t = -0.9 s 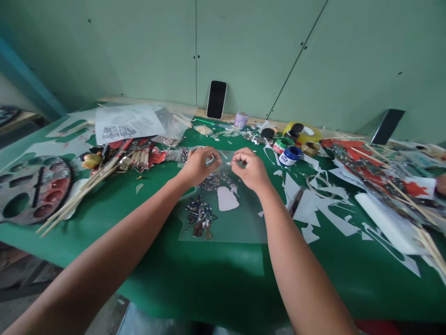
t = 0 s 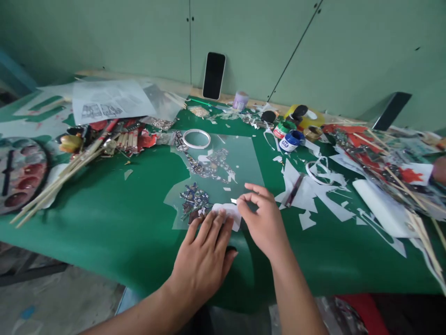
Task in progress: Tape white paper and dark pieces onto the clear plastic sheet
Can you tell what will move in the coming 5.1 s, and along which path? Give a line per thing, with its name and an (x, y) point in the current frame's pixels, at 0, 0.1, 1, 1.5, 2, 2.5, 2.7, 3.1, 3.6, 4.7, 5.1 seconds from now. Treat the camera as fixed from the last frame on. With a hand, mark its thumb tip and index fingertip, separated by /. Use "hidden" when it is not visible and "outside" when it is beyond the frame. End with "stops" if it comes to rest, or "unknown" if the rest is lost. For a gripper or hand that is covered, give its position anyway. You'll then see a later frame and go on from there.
white tape roll: (197, 139) (197, 139) (197, 139) (197, 139) (200, 144) (217, 160) (215, 159) (216, 163) (216, 160) (215, 167) (214, 168)
white paper cutout: (229, 215) (226, 215) (224, 211) stops
left hand: (235, 246)/(233, 219) (233, 245)/(231, 220) (232, 246)/(233, 220) (229, 236)/(228, 218) (203, 152)/(205, 151) (217, 173)/(225, 165) (217, 171)/(223, 159) (217, 170)/(221, 164) (217, 168)/(222, 166) (217, 181)/(218, 181) (203, 204)/(219, 206)
right hand: (239, 199)/(237, 206) (236, 203)/(233, 210) (238, 204)/(235, 209) (233, 217)/(224, 207) (226, 165)/(220, 160) (224, 168)/(221, 161) (226, 171)/(224, 175) (224, 171)/(223, 162) (227, 164)/(224, 169) (224, 177)/(220, 178) (250, 209)/(239, 207)

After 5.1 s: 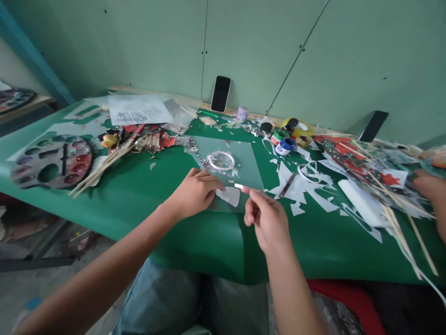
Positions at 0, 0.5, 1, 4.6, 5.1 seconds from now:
short white tape strip: (238, 186) (226, 196) (227, 198) hidden hidden
left hand: (213, 188)/(225, 191) (209, 198)/(221, 197) stops
right hand: (249, 187)/(241, 189) (238, 204)/(230, 199) (238, 204)/(231, 201) unknown

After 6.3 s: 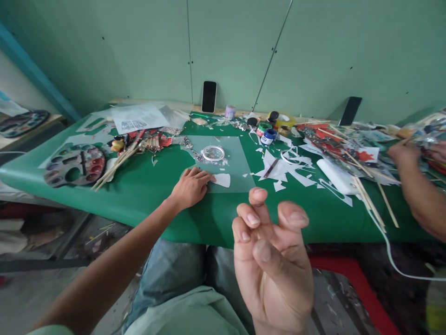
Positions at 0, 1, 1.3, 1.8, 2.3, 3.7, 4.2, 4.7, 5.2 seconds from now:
short white tape strip: hidden hidden hidden hidden (232, 146) (231, 160) (226, 184) (225, 185) hidden
left hand: (205, 184)/(215, 181) (215, 155)/(216, 155) (216, 158)/(219, 154) (216, 158)/(221, 154) (213, 154)/(218, 152) (217, 155)/(222, 148) (214, 192)/(223, 190) stops
right hand: (250, 237)/(280, 224) (222, 155)/(220, 148) (221, 154)/(223, 156) (221, 155)/(220, 158) (235, 147)/(231, 146) (235, 155)/(234, 158) (230, 176)/(228, 181) (229, 179)/(227, 182) (233, 176)/(233, 178)

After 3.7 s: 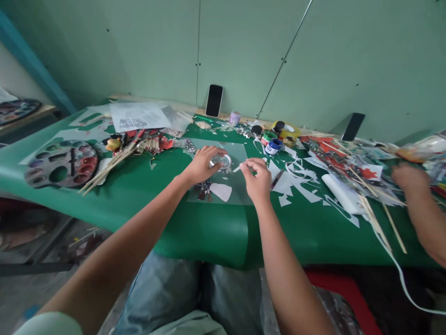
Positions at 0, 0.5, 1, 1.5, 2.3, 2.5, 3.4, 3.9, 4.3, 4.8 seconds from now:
white paper cutout: (222, 192) (224, 190) (223, 191) (224, 190) (222, 192) (221, 192) (222, 171) stops
short white tape strip: (237, 169) (230, 194) (228, 195) hidden hidden hidden hidden hidden hidden hidden
left hand: (222, 162)/(228, 155) (217, 203)/(227, 201) (217, 203)/(229, 199) (216, 203)/(227, 200) (215, 203)/(225, 202) (213, 191)/(217, 180) (224, 168)/(213, 172) (223, 166)/(216, 171) (223, 166)/(219, 169) (220, 165)/(220, 168)
right hand: (242, 164)/(240, 167) (234, 186)/(232, 191) (233, 188)/(231, 192) (237, 186)/(237, 188) (228, 193)/(227, 190) (227, 194)/(227, 190) (224, 162)/(224, 168) (230, 159)/(225, 162) (225, 162)/(221, 162) (225, 163)/(220, 165)

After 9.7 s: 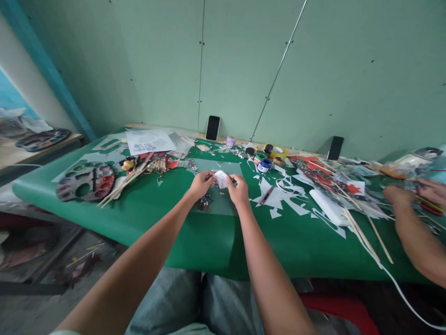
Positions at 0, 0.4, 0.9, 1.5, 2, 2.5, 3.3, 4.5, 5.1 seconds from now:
white paper cutout: (221, 180) (223, 186) (222, 186) (221, 186) (223, 184) (219, 185) (220, 185) (233, 176) (222, 187)
left hand: (216, 176)/(216, 180) (221, 181)/(219, 185) (222, 179)/(218, 186) (219, 181)/(218, 185) (219, 181)/(218, 184) (220, 182)/(220, 185) (221, 182)/(220, 185) (175, 161)/(189, 162) (222, 183)/(220, 184)
right hand: (227, 177)/(226, 179) (225, 181)/(226, 186) (223, 180)/(224, 187) (223, 182)/(221, 186) (230, 179)/(228, 176) (223, 181)/(220, 182) (224, 181)/(220, 183) (239, 175)/(237, 177) (224, 180)/(224, 184)

